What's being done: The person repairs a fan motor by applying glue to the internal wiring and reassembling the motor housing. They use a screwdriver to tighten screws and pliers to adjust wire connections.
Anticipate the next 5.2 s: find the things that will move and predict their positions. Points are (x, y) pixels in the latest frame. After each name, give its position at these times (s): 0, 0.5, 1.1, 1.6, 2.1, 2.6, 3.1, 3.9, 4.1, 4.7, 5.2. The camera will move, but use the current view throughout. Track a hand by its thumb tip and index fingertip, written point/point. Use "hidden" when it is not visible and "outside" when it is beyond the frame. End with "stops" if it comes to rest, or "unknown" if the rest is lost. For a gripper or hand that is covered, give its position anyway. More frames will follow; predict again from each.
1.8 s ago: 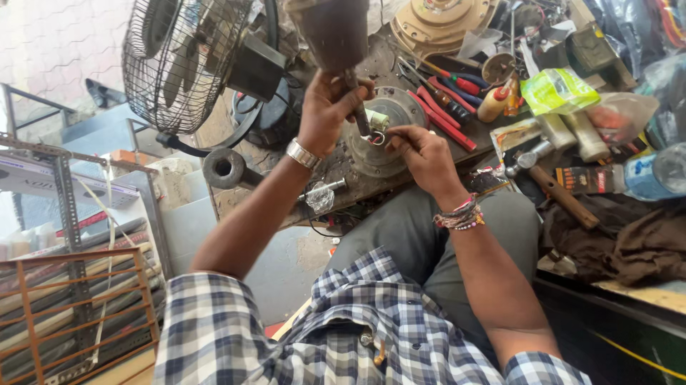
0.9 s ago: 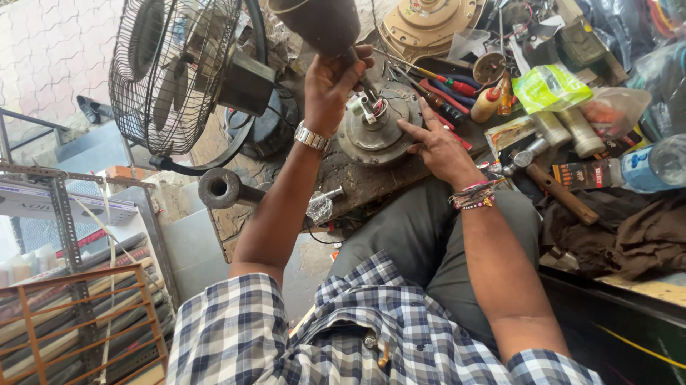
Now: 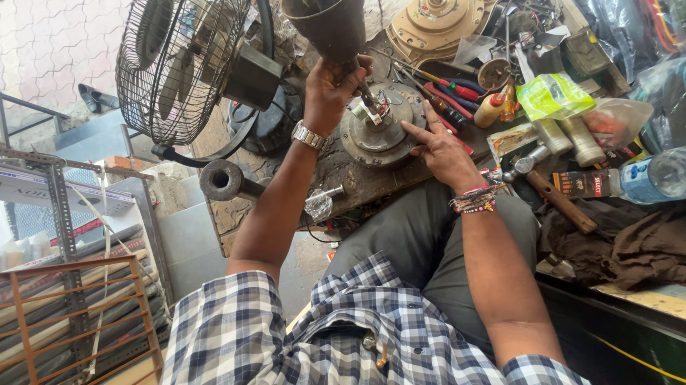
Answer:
fan downrod with brown cup canopy: (332, 32) (324, 35) (329, 44) (335, 43) stops
small metal bolt: hidden hidden hidden hidden hidden hidden hidden hidden (319, 140) (352, 125) (345, 123)
left hand: (361, 72)/(359, 57) (359, 76)/(348, 60) (365, 85)/(357, 74) (367, 79)/(358, 71) (369, 83)/(360, 80) (369, 84)/(360, 78) (368, 98)/(358, 83) (307, 153)/(306, 155) (319, 142)/(316, 141) (347, 114)/(350, 113) (338, 117)/(341, 108)

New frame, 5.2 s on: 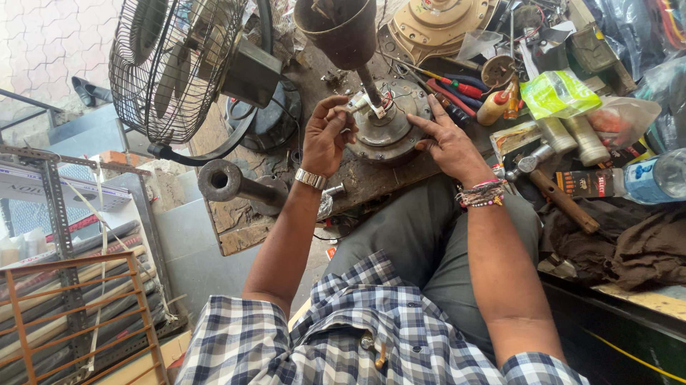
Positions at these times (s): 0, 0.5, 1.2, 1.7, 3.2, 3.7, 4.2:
fan downrod with brown cup canopy: (342, 36) (335, 49) (339, 43) (353, 36) (337, 50) (320, 79) (322, 73)
small metal bolt: (348, 122) hidden hidden hidden (378, 132) hidden hidden
left hand: (341, 116)/(344, 107) (371, 90)/(360, 82) (377, 77)/(368, 70) (383, 74)/(371, 69) (379, 139)/(373, 132) (366, 131)/(358, 129) (367, 108)/(364, 103)
right hand: (419, 148)/(407, 116) (416, 153)/(408, 117) (410, 149)/(417, 108) (385, 143)/(374, 120) (385, 137)/(383, 118) (381, 141)/(379, 131) (376, 145)/(382, 138)

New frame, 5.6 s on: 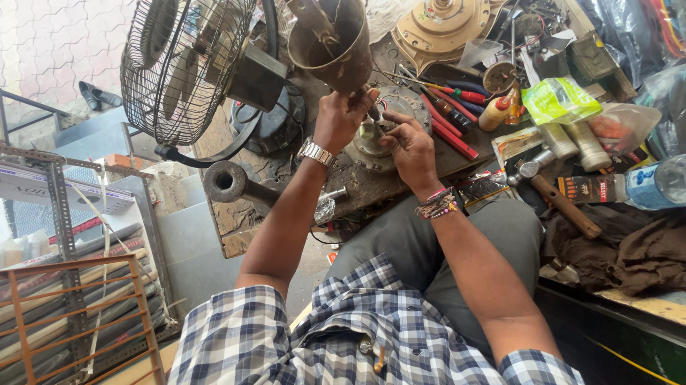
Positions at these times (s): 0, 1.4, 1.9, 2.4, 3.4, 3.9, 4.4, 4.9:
fan downrod with brown cup canopy: (333, 50) (336, 46) (336, 49) (333, 58) (345, 33) (348, 26) (355, 30) (354, 44)
left hand: (376, 93)/(368, 96) (376, 86)/(366, 92) (375, 89)/(365, 94) (374, 98)/(363, 98) (379, 83)/(372, 84) (371, 78)/(373, 75) (375, 71)/(365, 88) (367, 65)/(361, 71)
right hand: (381, 139)/(386, 138) (375, 130)/(382, 127) (371, 124)/(380, 123) (371, 119)/(390, 119) (405, 141)/(414, 123) (383, 126)/(394, 108) (381, 107)/(388, 97) (338, 126)/(336, 108)

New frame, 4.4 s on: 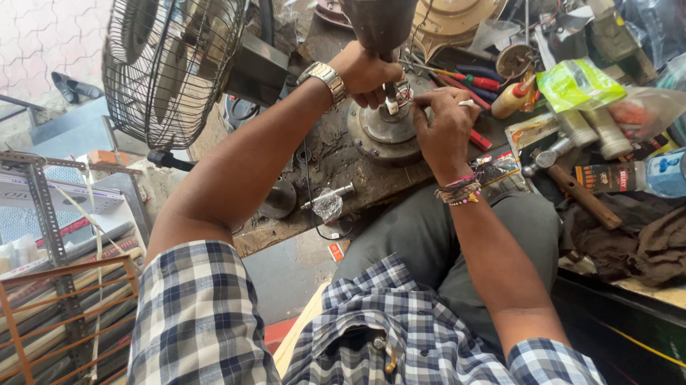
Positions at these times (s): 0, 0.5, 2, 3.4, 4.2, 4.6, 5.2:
fan downrod with brown cup canopy: (382, 26) (378, 40) (390, 36) (390, 30) (391, 32) stops
left hand: (403, 70)/(391, 87) (393, 63)/(384, 69) (401, 74)/(394, 81) (403, 81)/(404, 75) (406, 84)/(408, 77) (404, 90)/(413, 86) (406, 89)/(411, 83)
right hand: (408, 107)/(416, 97) (362, 128)/(360, 110) (413, 84)/(416, 82) (412, 95)/(411, 82) (414, 92)/(415, 81) (417, 100)/(418, 90) (415, 99)/(416, 88)

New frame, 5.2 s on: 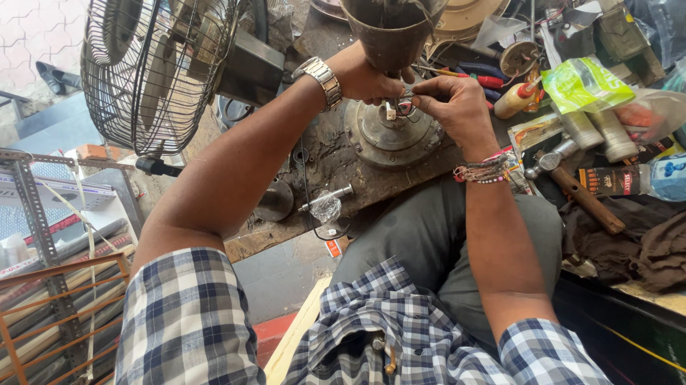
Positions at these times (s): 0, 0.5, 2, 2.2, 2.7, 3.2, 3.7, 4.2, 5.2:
fan downrod with brown cup canopy: (392, 34) (395, 32) (385, 32) (386, 29) stops
small metal nut: hidden hidden hidden hidden hidden (421, 88) (407, 89) stops
left hand: (404, 89)/(410, 83) (404, 91)/(410, 86) (404, 77)/(384, 86) (403, 76)/(383, 86) (397, 75)/(388, 81) stops
right hand: (413, 100)/(414, 88) (402, 104)/(405, 94) (331, 169)/(332, 161) (311, 176)/(312, 155) (308, 164)/(311, 159) (419, 99)/(418, 88) (411, 96)/(412, 81) stops

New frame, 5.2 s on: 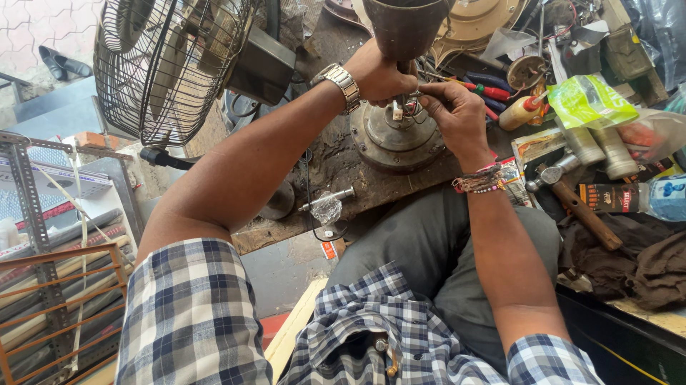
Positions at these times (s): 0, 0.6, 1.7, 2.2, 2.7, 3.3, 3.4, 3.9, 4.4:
right hand: (421, 99)/(422, 88) (428, 81)/(434, 91) (442, 88)/(426, 92) (450, 87)/(423, 94) (452, 86)/(424, 104) (453, 84)/(422, 98) (447, 86)/(417, 108) (449, 85)/(417, 108) (438, 88)/(418, 105)

